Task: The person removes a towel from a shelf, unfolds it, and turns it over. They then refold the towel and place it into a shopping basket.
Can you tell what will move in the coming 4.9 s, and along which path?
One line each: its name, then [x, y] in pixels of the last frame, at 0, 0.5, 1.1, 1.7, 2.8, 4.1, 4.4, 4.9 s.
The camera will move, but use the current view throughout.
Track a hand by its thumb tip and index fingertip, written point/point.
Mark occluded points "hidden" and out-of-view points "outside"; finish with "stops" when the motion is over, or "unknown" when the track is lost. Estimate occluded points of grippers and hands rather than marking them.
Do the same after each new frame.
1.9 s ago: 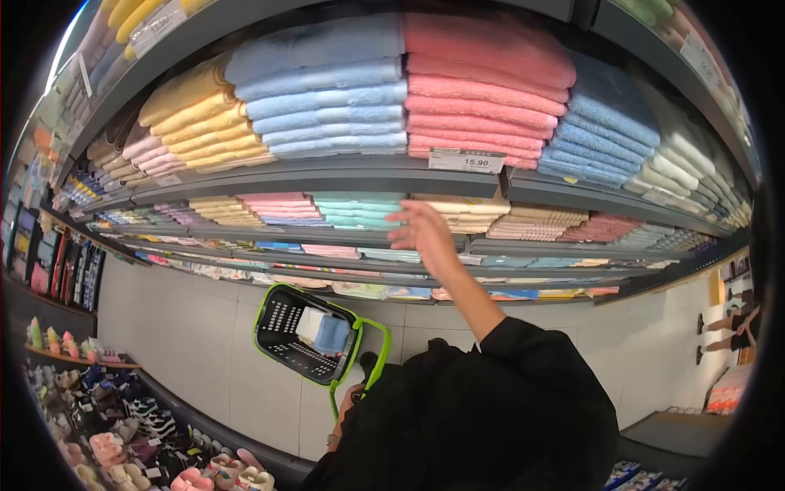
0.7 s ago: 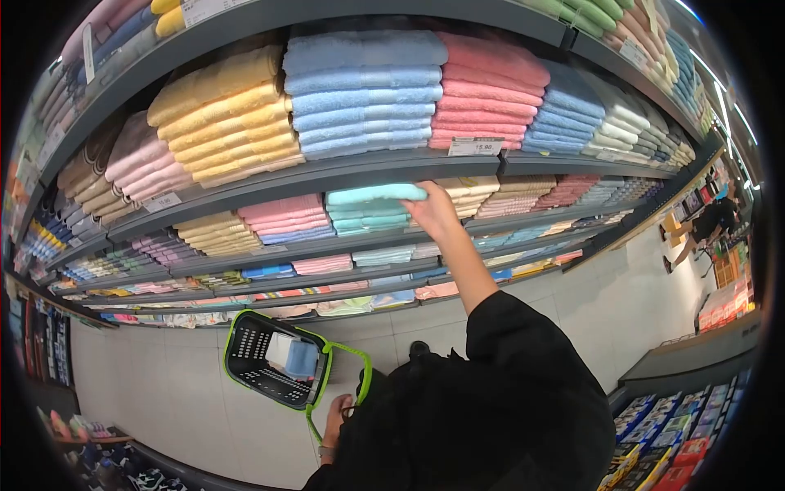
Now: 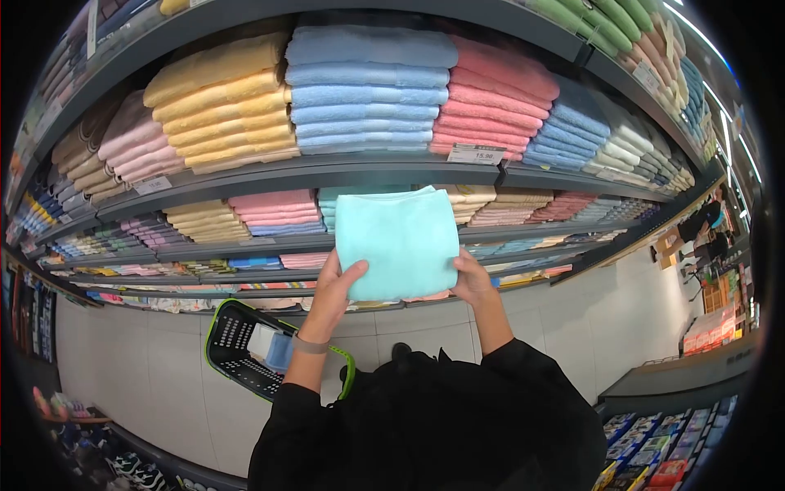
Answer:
mint green towel: [396, 244] [399, 268] [401, 326] [373, 311] [363, 303] [381, 308] [369, 317] [369, 311]
left hand: [365, 263]/[361, 240] [367, 287]/[348, 258] [371, 316]/[371, 299] [366, 310]/[358, 295] [342, 307]/[330, 292] [358, 331]/[346, 314] [364, 336]/[355, 321] [364, 345]/[351, 324]
right hand: [452, 261]/[431, 242] [431, 280]/[422, 253] [413, 304]/[392, 301] [391, 300]/[369, 291] [393, 284]/[383, 277] [415, 281]/[400, 272] [395, 287]/[384, 283] [374, 312]/[367, 301]

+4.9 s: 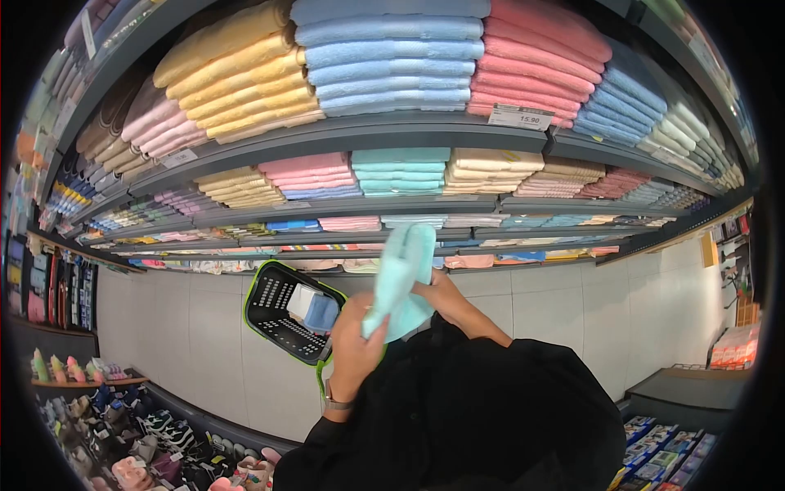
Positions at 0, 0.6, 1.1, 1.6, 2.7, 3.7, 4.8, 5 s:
mint green towel: [401, 281] [449, 273] [369, 307] [368, 322] [469, 262] [370, 299] [364, 295] [363, 281]
black shopping basket with green handle: [294, 313] [280, 312] [259, 318] [253, 320] [300, 298] [258, 307] [289, 308] [289, 308]
left hand: [387, 320]/[375, 297] [389, 359]/[381, 349] [387, 375]/[381, 373] [386, 371]/[380, 370] [404, 368]/[397, 365] [354, 352]/[354, 349] [343, 318]/[340, 299] [329, 302]/[318, 284]
right hand: [405, 284]/[400, 270] [437, 259]/[420, 273] [365, 296]/[348, 308] [366, 313]/[349, 324] [455, 258]/[441, 276] [356, 296]/[337, 300] [392, 289]/[380, 277] [386, 293]/[377, 276]

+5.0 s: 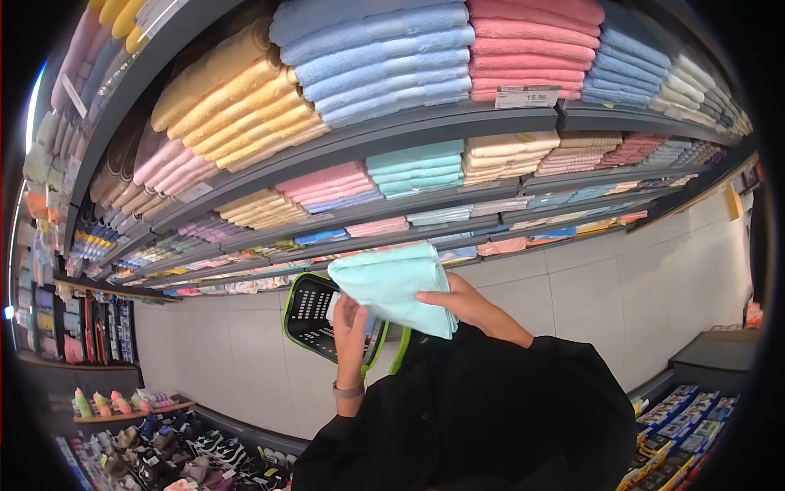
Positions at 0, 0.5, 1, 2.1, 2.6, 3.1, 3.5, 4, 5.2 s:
mint green towel: [395, 286] [379, 278] [384, 280] [389, 279] [399, 294] [384, 276] [399, 281] [395, 271] [397, 286]
left hand: [364, 310]/[351, 294] [393, 320]/[371, 289] [380, 318]/[379, 295] [310, 309]/[307, 296] [307, 309]/[308, 298] [312, 310]/[311, 300] [411, 311]/[392, 285] [415, 313]/[397, 284] [344, 302]/[342, 286]
right hand: [418, 296]/[408, 279] [396, 340]/[389, 283] [394, 319]/[394, 266] [467, 243]/[454, 242] [464, 246]/[447, 250] [454, 257]/[438, 254] [420, 281]/[406, 265] [412, 290]/[401, 265] [453, 264]/[435, 254]

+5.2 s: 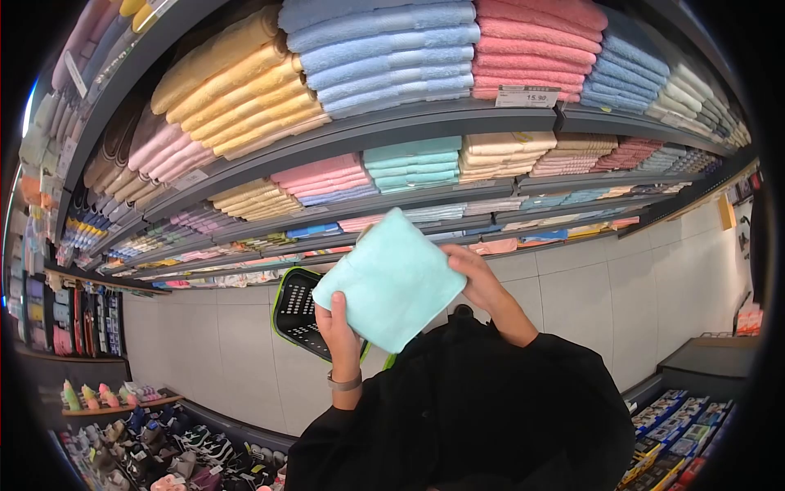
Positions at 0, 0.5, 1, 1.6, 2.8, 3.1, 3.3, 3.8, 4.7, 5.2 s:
mint green towel: [391, 280] [418, 265] [381, 266] [399, 261] [394, 272] [387, 272] [388, 264] [385, 282] [397, 310] [376, 315]
left hand: [338, 294]/[336, 278] [409, 306]/[396, 287] [391, 297]/[379, 283] [405, 305]/[395, 278] [387, 297]/[384, 281] [386, 299]/[380, 280] [340, 292]/[334, 278] [296, 300]/[292, 293] [307, 329]/[322, 300] [304, 321]/[304, 305]
right hand: [448, 258]/[430, 249] [445, 246]/[436, 248] [410, 284]/[405, 267] [404, 302]/[399, 270] [409, 288]/[403, 271] [405, 287]/[397, 273] [429, 255]/[421, 251] [460, 237]/[450, 235] [455, 248]/[438, 253] [435, 277]/[428, 274]

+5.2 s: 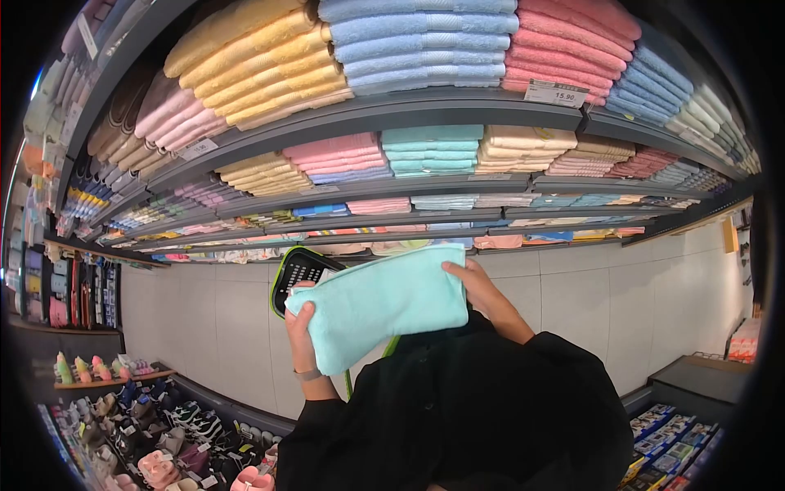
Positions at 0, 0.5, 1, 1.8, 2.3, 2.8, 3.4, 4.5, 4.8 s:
mint green towel: [383, 301] [392, 286] [429, 314] [414, 255] [436, 260] [389, 277] [413, 305] [420, 272] [419, 268]
left hand: [309, 303]/[310, 286] [302, 285]/[303, 275] [400, 304]/[394, 281] [319, 301]/[314, 295] [403, 309]/[400, 289] [402, 300]/[395, 290] [388, 293]/[387, 286] [413, 301]/[403, 291] [411, 303]/[398, 288]
right hand: [445, 266]/[438, 263] [461, 245]/[449, 249] [414, 287]/[406, 294] [475, 233]/[457, 226] [418, 285]/[411, 271] [406, 295]/[395, 284] [411, 296]/[416, 291] [421, 286]/[410, 280] [417, 308]/[402, 276]

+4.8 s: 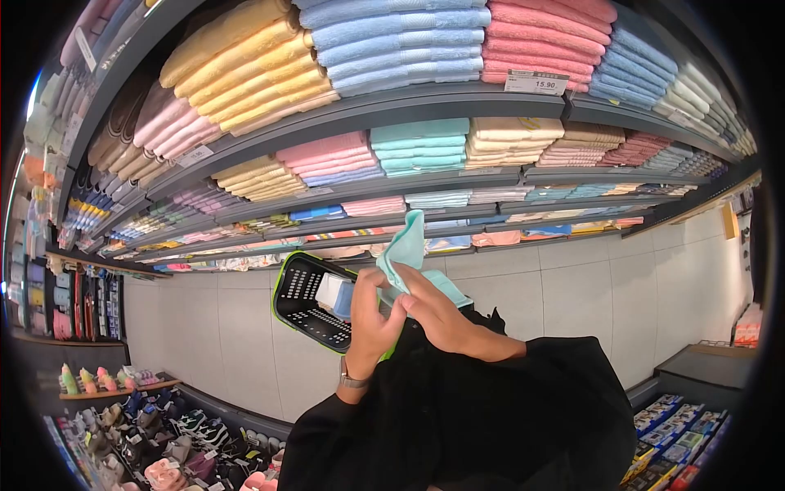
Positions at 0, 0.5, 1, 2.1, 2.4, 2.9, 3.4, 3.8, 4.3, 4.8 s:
mint green towel: [408, 260] [396, 253] [391, 254] [387, 268] [373, 271] [387, 250] [393, 246] [404, 262] [434, 287] [441, 255]
left hand: [403, 296]/[389, 281] [396, 295]/[390, 282] [277, 285]/[272, 262] [208, 311]/[219, 314] [239, 298]/[251, 299] [393, 270]/[386, 263] [400, 277]/[400, 263] [408, 297]/[406, 277] [405, 293]/[415, 270] [375, 277]/[370, 272]
right hand: [407, 299]/[392, 268] [401, 290]/[392, 266] [484, 212]/[467, 214] [538, 178]/[530, 186] [481, 202]/[470, 211] [400, 263]/[387, 272] [409, 260]/[395, 268] [427, 246]/[411, 252] [437, 259]/[428, 263] [496, 208]/[496, 212]

